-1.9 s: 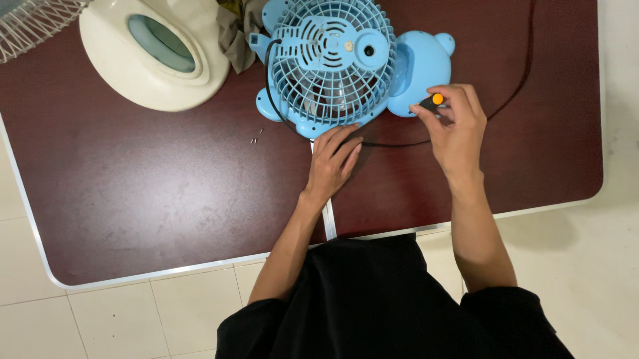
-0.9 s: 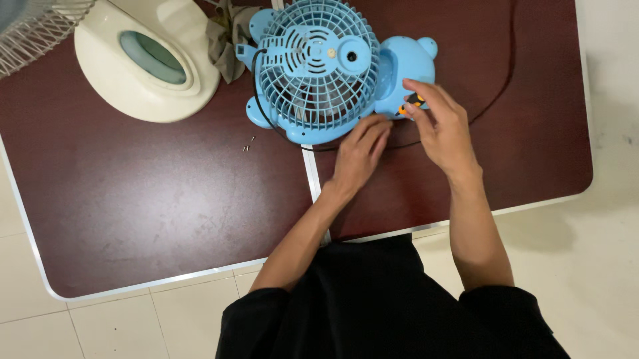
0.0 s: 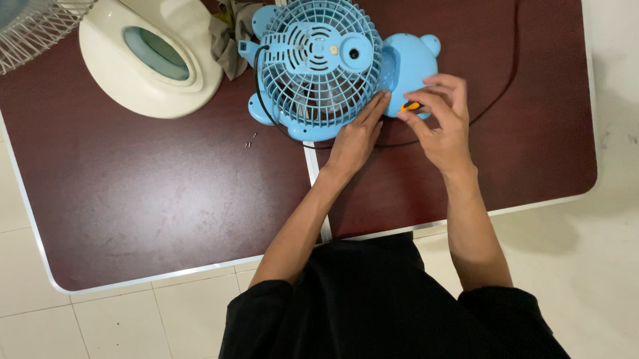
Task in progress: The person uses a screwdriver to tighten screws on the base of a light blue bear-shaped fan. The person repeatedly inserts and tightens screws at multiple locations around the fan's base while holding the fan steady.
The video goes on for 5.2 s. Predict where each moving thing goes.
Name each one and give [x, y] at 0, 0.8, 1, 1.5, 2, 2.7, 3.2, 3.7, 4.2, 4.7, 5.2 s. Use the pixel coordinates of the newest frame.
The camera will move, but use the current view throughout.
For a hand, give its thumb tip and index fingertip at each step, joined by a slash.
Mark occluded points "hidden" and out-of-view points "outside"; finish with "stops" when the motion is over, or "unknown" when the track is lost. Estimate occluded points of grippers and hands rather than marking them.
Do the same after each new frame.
left hand: [380, 125]/[386, 94] [381, 129]/[386, 93] [381, 129]/[386, 94] [380, 127]/[387, 94] [379, 126]/[386, 94] [379, 118]/[395, 91] [376, 119]/[394, 92] [393, 119]/[395, 91] stops
right hand: [406, 108]/[409, 95] [418, 100]/[419, 88] [416, 103]/[416, 93] [399, 111]/[404, 102] [409, 111]/[411, 100] [403, 109]/[409, 99] [406, 113]/[407, 96] [408, 107]/[410, 90] [418, 110]/[409, 95] [405, 111]/[408, 96] [415, 103]/[420, 86]

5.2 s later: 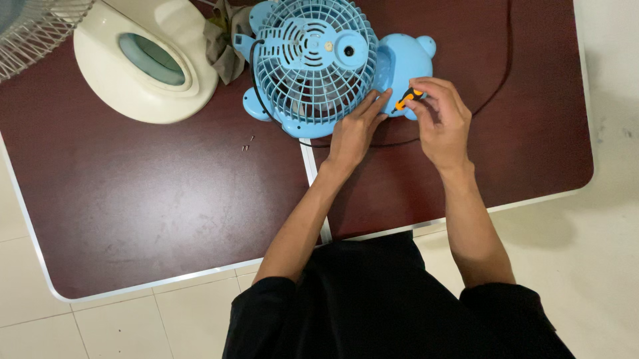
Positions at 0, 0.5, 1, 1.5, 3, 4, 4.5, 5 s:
black and orange screwdriver: [407, 99] [406, 104] [415, 106] [409, 103] [421, 103] [418, 102] [411, 104] [411, 104]
left hand: [385, 115]/[389, 88] [385, 117]/[389, 89] [383, 116]/[392, 122] [383, 124]/[385, 120] [362, 96]/[384, 65] stops
right hand: [409, 100]/[413, 83] [402, 107]/[409, 95] [399, 110]/[417, 101] [399, 112]/[409, 98] [410, 107]/[422, 94] [404, 104]/[417, 91] [389, 108]/[412, 102] [396, 106]/[417, 109]

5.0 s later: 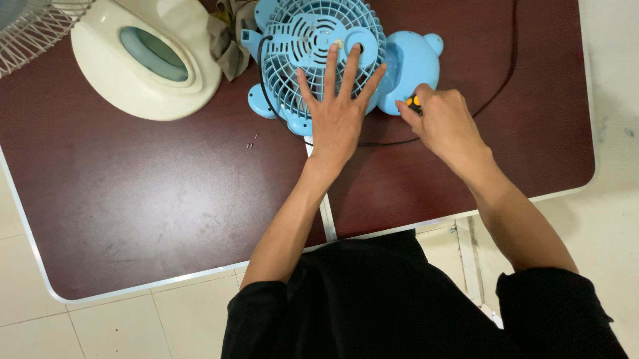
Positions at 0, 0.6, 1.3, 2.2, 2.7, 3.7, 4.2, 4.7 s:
left hand: [363, 94]/[385, 63] [360, 96]/[384, 64] [364, 98]/[385, 65] [400, 121]/[404, 122] [386, 110]/[402, 115] [387, 107]/[401, 122] stops
right hand: [399, 105]/[420, 109] [414, 112]/[418, 97] [415, 107]/[428, 96] [401, 105]/[416, 99] [401, 111]/[410, 104] [401, 112]/[410, 95] [404, 108]/[406, 87] [393, 111]/[392, 73]

